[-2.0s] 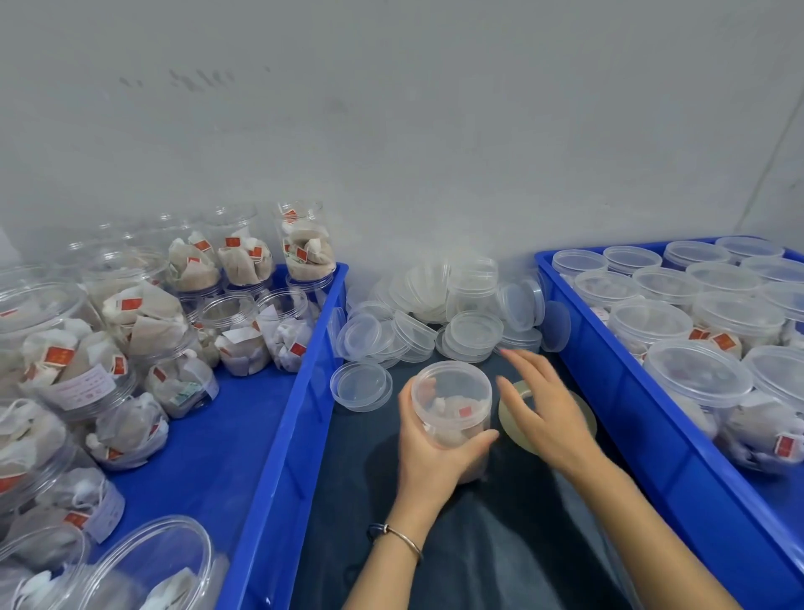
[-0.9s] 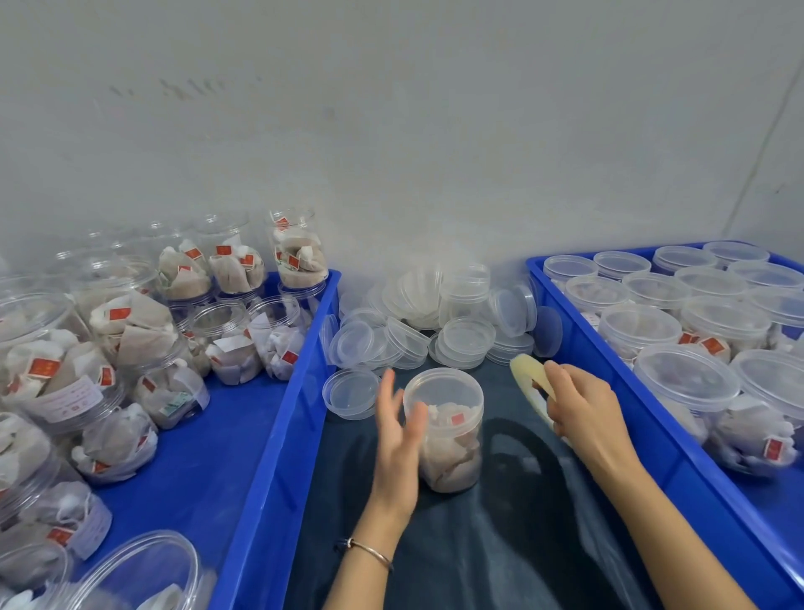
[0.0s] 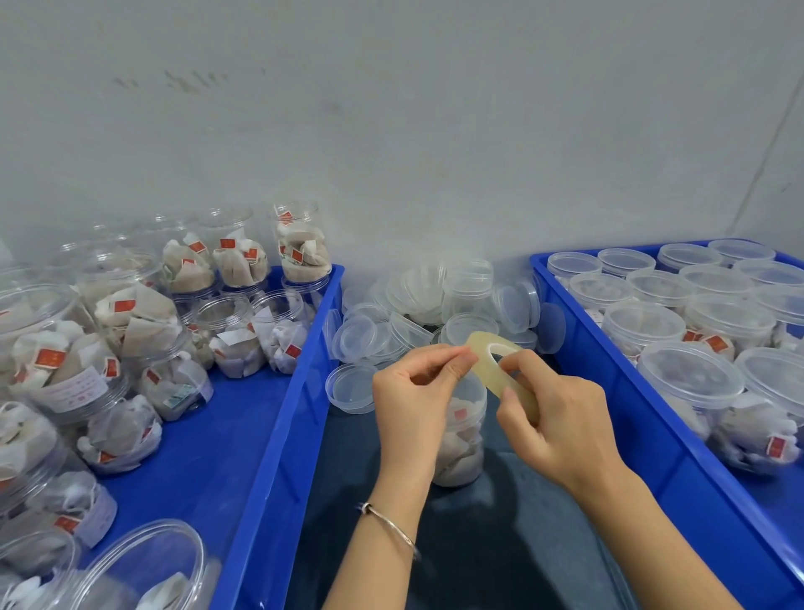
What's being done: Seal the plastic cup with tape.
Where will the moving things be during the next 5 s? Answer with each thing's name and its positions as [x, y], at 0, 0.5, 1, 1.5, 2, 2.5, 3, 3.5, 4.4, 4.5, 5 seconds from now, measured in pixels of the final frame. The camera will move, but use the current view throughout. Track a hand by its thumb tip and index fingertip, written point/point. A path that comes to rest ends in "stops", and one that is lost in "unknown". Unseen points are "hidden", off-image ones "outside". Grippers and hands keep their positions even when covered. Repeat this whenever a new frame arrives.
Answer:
clear lidded cup of tea bags: [457, 434] [457, 434] [457, 434] [457, 434] [457, 434] [457, 434] [457, 434] [456, 415] [452, 411] stops
roll of clear tape: [502, 375] [509, 371] [520, 375] [524, 376] [514, 332] [562, 388] [557, 395] [542, 385] [529, 388] stops
left hand: [473, 357]/[471, 349] [474, 360]/[478, 335] [471, 359]/[474, 360] [505, 370]/[483, 376] [477, 320]/[462, 326] [398, 446]/[392, 458] [406, 431]/[399, 445] [413, 404]/[409, 390] [419, 422]/[437, 390] [418, 423]/[436, 389] [449, 445]/[441, 399]
right hand: [505, 390]/[497, 377] [513, 385]/[504, 375] [504, 393]/[504, 385] [512, 392]/[512, 384] [514, 381]/[518, 308] [515, 429]/[502, 368] [511, 421]/[498, 372] [510, 401]/[490, 361] [503, 410]/[482, 370] [503, 409]/[481, 370] [504, 401]/[473, 366]

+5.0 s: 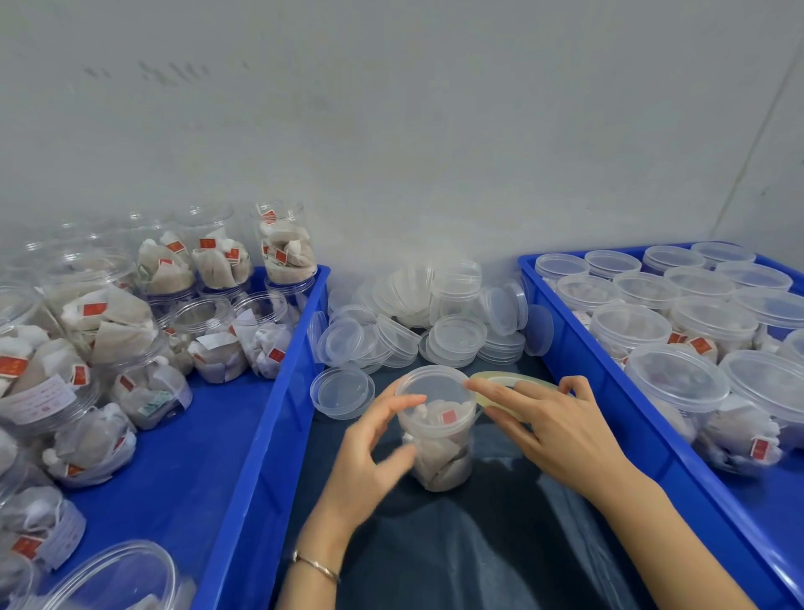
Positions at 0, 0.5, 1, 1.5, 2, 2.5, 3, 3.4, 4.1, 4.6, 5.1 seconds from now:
clear lidded cup of tea bags: [437, 428] [427, 426] [413, 440] [425, 445] [425, 444] [419, 433] [420, 434] [415, 436] [416, 436] [417, 432] [408, 419]
roll of clear tape: [515, 394] [516, 389] [518, 370] [477, 358] [489, 359] [476, 373] [465, 378] [481, 360] [477, 357] [472, 362] [492, 370]
left hand: [437, 453]/[429, 405] [463, 438]/[409, 399] [444, 470]/[400, 416] [439, 470]/[410, 416] [463, 433]/[421, 388] [419, 421]/[442, 376] [457, 392]/[448, 385] [460, 403]/[447, 391] [455, 406]/[433, 371] [451, 392]/[435, 368] [416, 365]/[409, 359]
right hand: [493, 407]/[462, 371] [508, 420]/[492, 398] [506, 398]/[522, 405] [462, 384]/[478, 386] [479, 392]/[509, 394] [473, 393]/[493, 399] [468, 393]/[479, 405] [472, 392]/[490, 391] [461, 387]/[480, 383] [454, 389]/[472, 389] [475, 381]/[503, 406]

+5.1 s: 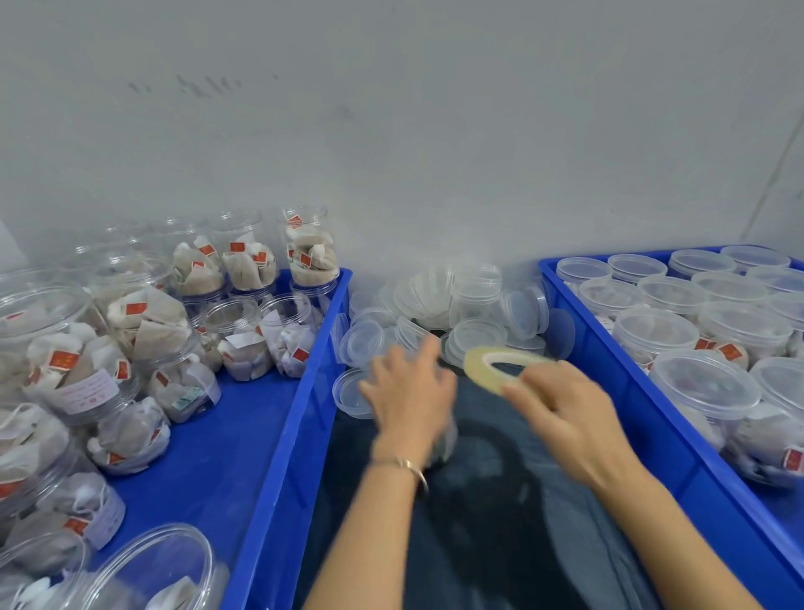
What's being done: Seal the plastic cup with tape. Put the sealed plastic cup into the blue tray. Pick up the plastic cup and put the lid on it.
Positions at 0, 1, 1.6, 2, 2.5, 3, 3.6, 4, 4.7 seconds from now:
clear lidded cup of tea bags: [430, 418] [710, 318] outside outside [778, 477] hidden hidden hidden hidden
roll of clear tape: [513, 372] [505, 414] stops
clear cup of tea bags with white label: [60, 353] [60, 353] [60, 353] [60, 353] [60, 353] [60, 353] [35, 337] [80, 346] [401, 394]
left hand: [437, 366]/[429, 360] [730, 303]/[714, 261] [773, 395]/[755, 331] [758, 481]/[761, 407] [514, 335]/[499, 293] [266, 375]/[247, 348] [84, 315]/outside [94, 312]/[79, 304] [419, 385]/[421, 399]
right hand: [496, 383]/[523, 408] [655, 329]/[706, 265] [774, 378]/outside [741, 484]/[785, 492] [536, 329]/[549, 288] [285, 379]/[259, 361] [209, 420]/[202, 381] [201, 417]/[199, 354] [419, 440]/[416, 375]

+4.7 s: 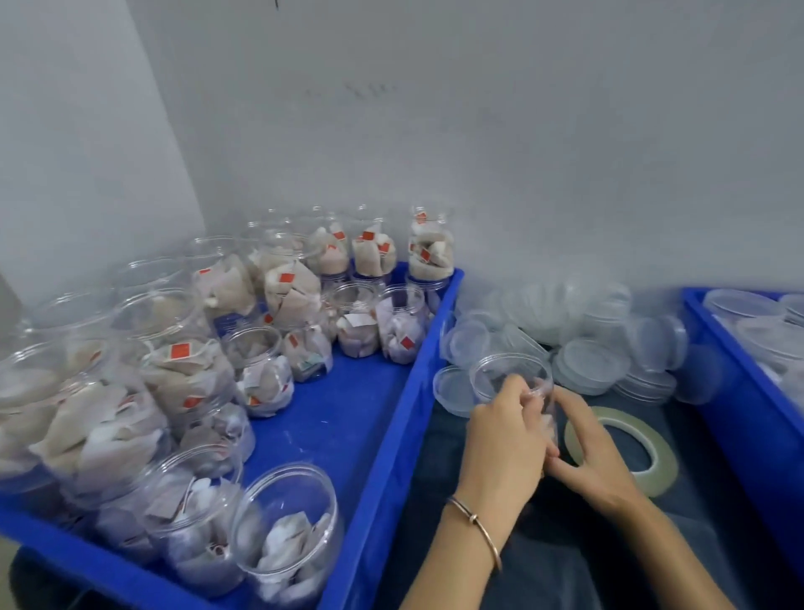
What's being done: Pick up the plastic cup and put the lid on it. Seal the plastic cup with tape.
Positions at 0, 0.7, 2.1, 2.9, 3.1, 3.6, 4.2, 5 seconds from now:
roll of clear tape: [622, 453] [622, 453] [622, 453] [622, 451] [622, 451] [687, 434] [650, 421] [672, 420]
clear cup of tea bags with white label: [513, 400] [499, 441] [565, 463] [564, 451] [560, 439] [593, 438] stops
round translucent plastic lid: [460, 390] [481, 390] [561, 424] [562, 419] [557, 410] [579, 407] stops
left hand: [539, 395]/[540, 410] [564, 500]/[511, 453] [580, 472]/[585, 426] [590, 481]/[557, 411] [597, 481]/[525, 390] [608, 372]/[587, 332] [616, 391]/[616, 361] [651, 408]/[634, 371]
right hand: [529, 450]/[531, 385] [495, 432]/[485, 404] [527, 457]/[500, 428] [540, 410]/[534, 363] [616, 469]/[633, 431] [699, 397]/[686, 432] [639, 438]/[652, 441] [664, 436]/[680, 439]

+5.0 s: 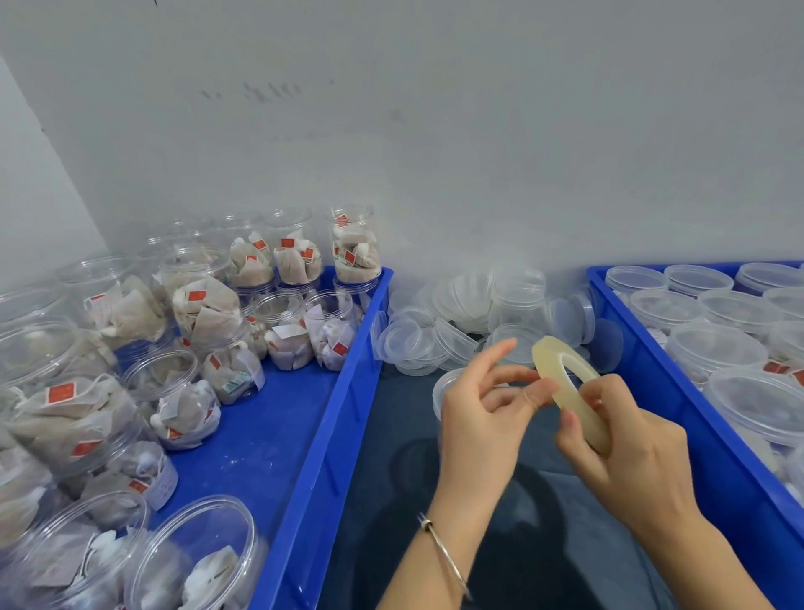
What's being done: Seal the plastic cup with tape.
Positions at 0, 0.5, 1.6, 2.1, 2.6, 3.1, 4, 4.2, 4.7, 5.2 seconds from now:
roll of clear tape: [573, 392] [571, 396] [547, 369] [597, 422] [588, 408] [573, 401] [579, 396] [584, 375] [494, 374] [505, 371]
clear cup of tea bags with white label: [457, 419] [457, 419] [457, 419] [457, 419] [457, 419] [467, 426] [445, 422] [452, 436] [461, 449] [461, 446]
round translucent plastic lid: [457, 396] [457, 396] [457, 396] [457, 396] [457, 396] [469, 396] [446, 394] [453, 407] [463, 420] [461, 411]
left hand: [549, 385]/[534, 353] [526, 370]/[528, 353] [509, 340]/[489, 349] [443, 454]/[428, 470] [443, 439]/[423, 450] [443, 418]/[425, 411] [480, 453]/[436, 393] [478, 477]/[443, 407] [465, 494]/[458, 414] [521, 424]/[470, 388]
right hand: [561, 410]/[579, 410] [547, 420]/[566, 418] [576, 407]/[554, 331] [546, 444]/[530, 394] [539, 430]/[522, 387] [530, 419]/[513, 396] [570, 420]/[585, 432] [563, 401]/[572, 406] [487, 399]/[489, 399] [499, 400]/[503, 399]

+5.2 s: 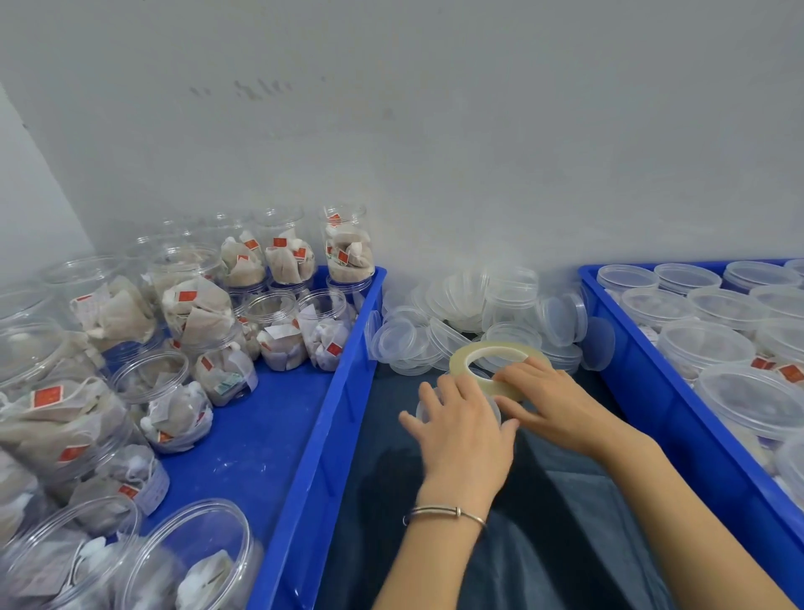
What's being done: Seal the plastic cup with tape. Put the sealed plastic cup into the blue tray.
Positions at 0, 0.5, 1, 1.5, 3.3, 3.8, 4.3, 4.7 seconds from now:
roll of clear tape: [500, 370] [521, 361] [507, 368] [516, 380] [505, 401] stops
clear cup of tea bags with white label: [460, 447] [452, 442] [451, 435] [448, 434] [725, 307] outside outside outside
round translucent plastic lid: [459, 411] [448, 401] [447, 402] [444, 400] [726, 268] outside outside outside
left hand: [516, 423]/[465, 387] [488, 418]/[482, 383] [485, 394]/[478, 383] [490, 402]/[484, 396] [757, 297]/[767, 266] outside unknown
right hand: [494, 399]/[498, 398] [512, 395]/[528, 392] [492, 396]/[511, 397] [500, 406]/[520, 414] [674, 300]/[735, 259] outside outside outside

